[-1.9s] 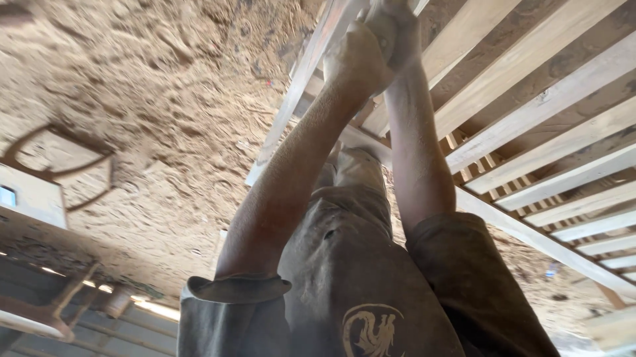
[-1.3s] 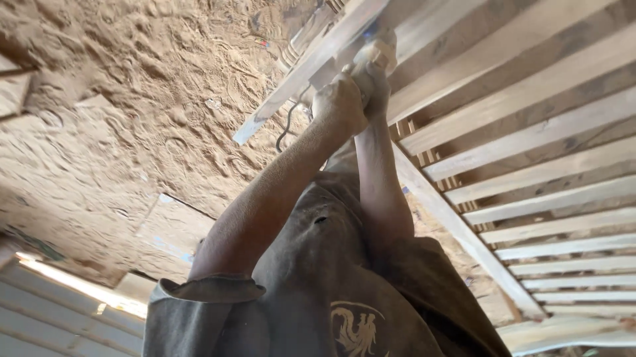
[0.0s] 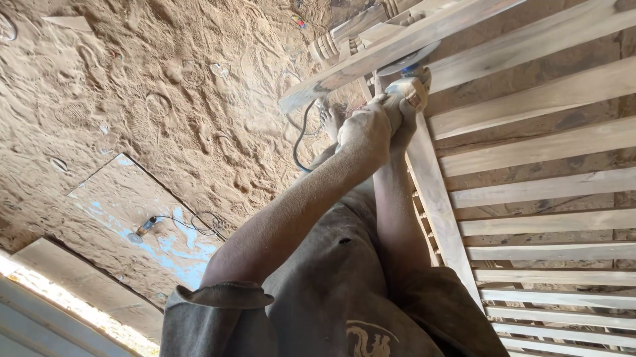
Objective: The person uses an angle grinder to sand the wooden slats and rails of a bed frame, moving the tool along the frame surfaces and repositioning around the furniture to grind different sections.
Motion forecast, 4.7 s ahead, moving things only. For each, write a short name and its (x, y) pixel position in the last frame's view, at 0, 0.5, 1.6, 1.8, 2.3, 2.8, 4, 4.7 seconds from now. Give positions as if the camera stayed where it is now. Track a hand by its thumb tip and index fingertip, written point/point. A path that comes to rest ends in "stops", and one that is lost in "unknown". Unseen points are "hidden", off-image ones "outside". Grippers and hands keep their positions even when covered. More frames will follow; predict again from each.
angle grinder with blue sanding disc: (402, 96) (346, 118) (404, 122) (402, 109) (394, 99) (375, 101) (375, 101) (349, 118)
left hand: (380, 148)/(363, 116) (325, 166)/(311, 139) (372, 173)/(365, 146) (371, 159)/(362, 138) (363, 145)/(359, 123) (351, 145)/(344, 118) (345, 142)/(341, 118) (325, 157)/(315, 135)
right hand: (407, 103)/(381, 93) (342, 124)/(337, 131) (398, 136)/(388, 119) (397, 123)/(382, 110) (393, 109)/(379, 92) (373, 105)/(360, 82) (374, 104)/(363, 90) (344, 120)/(335, 105)

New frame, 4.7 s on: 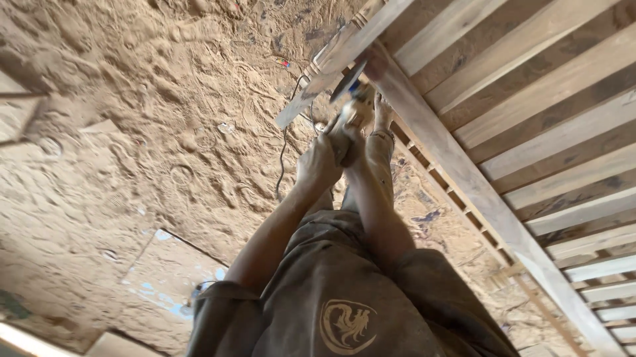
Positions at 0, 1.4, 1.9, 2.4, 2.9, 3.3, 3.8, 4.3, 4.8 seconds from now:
angle grinder with blue sanding disc: (350, 119) (354, 102) (357, 100) (339, 127) (367, 87) (338, 118) (360, 119) (400, 62) (361, 99)
left hand: (338, 164)/(322, 146) (338, 146)/(324, 127) (339, 143)/(325, 122) (322, 172)/(309, 148) (351, 130)/(335, 111) (322, 160)/(309, 140) (345, 164)/(327, 142) (376, 115)/(366, 92) (342, 146)/(331, 124)
right hand: (345, 121)/(333, 112) (345, 112)/(333, 102) (350, 105)/(341, 95) (332, 131)/(319, 123) (361, 94)/(354, 82) (328, 126)/(321, 115) (348, 131)/(343, 115) (394, 71)/(385, 62) (354, 106)/(341, 100)

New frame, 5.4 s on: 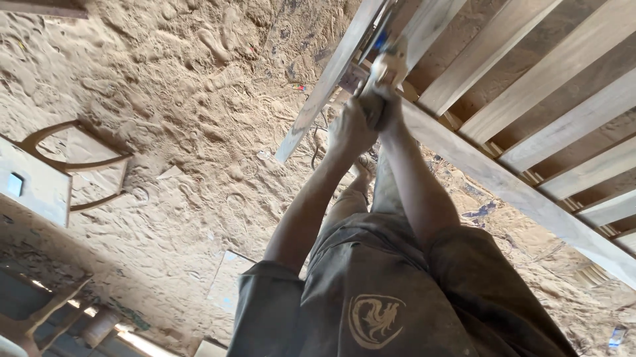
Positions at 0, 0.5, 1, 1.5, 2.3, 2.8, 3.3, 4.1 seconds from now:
angle grinder with blue sanding disc: (383, 76) (381, 73) (341, 129) (337, 149) (384, 60) (364, 95) (315, 166) (351, 119)
left hand: (375, 123)/(354, 106) (366, 129)/(352, 108) (333, 178)/(316, 160) (328, 198)/(313, 177) (375, 116)/(357, 92) (351, 149)/(336, 126) (304, 206)/(292, 191) (343, 165)/(326, 144)
right hand: (378, 84)/(366, 77) (374, 79)/(362, 76) (331, 137)/(321, 133) (327, 160)/(323, 150) (378, 69)/(365, 68) (357, 103)/(346, 101) (303, 172)/(298, 166) (342, 127)/(335, 122)

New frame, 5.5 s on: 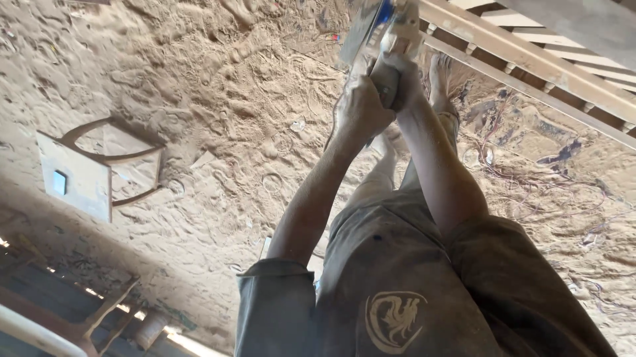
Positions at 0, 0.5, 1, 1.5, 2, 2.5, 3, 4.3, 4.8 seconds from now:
angle grinder with blue sanding disc: (396, 46) (360, 122) (400, 68) (389, 61) (357, 127) (401, 43) (373, 85) (358, 126) (377, 78)
left hand: (392, 114)/(367, 91) (365, 173)/(341, 156) (405, 114)/(390, 105) (382, 115)/(364, 96) (359, 164)/(335, 147) (402, 94)/(379, 74) (376, 132)/(359, 120) (362, 169)/(340, 154) (377, 133)/(357, 111)
right hand: (386, 59)/(375, 59) (354, 133)/(348, 132) (392, 79)/(384, 82) (379, 70)/(369, 72) (348, 133)/(341, 133) (395, 45)/(383, 47) (366, 93)/(359, 94) (351, 130)/(343, 128) (367, 85)/(359, 85)

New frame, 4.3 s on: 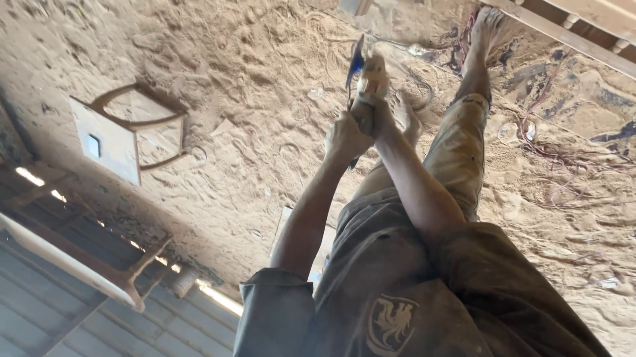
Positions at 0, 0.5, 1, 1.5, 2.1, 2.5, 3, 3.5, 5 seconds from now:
angle grinder with blue sanding disc: (370, 89) (391, 31) (368, 106) (401, 19) (362, 101) (389, 34) (363, 118) (561, 134) outside
left hand: (371, 139)/(349, 122) (387, 97)/(366, 71) (367, 159)/(345, 135) (391, 92)/(368, 61) (362, 158)/(341, 132) (381, 112)/(357, 80) (361, 177)/(342, 152) (483, 194)/(484, 136) outside
right hand: (362, 94)/(354, 92) (379, 40)/(372, 40) (358, 112)/(359, 101) (386, 28)/(380, 25) (353, 109)/(354, 98) (373, 48)/(368, 43) (356, 129)/(353, 128) (533, 138)/(543, 126) outside

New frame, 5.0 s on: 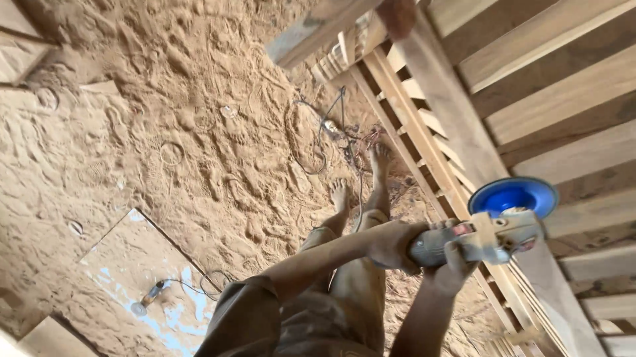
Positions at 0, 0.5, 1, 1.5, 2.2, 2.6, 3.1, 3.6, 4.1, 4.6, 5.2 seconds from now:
angle grinder with blue sanding disc: (479, 239) (437, 279) (442, 284) (432, 284) (417, 266) (401, 246) (396, 230) (436, 233) (475, 282) (517, 281) (618, 55)
left hand: (415, 274)/(429, 237) (387, 302)/(394, 274) (394, 306)/(399, 279) (387, 304)/(391, 277) (382, 288)/(384, 259) (371, 277)/(373, 247) (381, 263)/(383, 230) (394, 310)/(391, 241) (401, 309)/(400, 266) (418, 312)/(433, 257) (542, 122)/(522, 74)
right hand: (450, 244)/(469, 224) (413, 281)/(427, 261) (421, 285)/(430, 266) (412, 281)/(422, 264) (393, 264)/(408, 249) (377, 253)/(394, 238) (382, 230)/(392, 220) (431, 219)/(434, 207) (478, 296)/(468, 258) (504, 294)/(509, 264) (630, 71)/(590, 53)

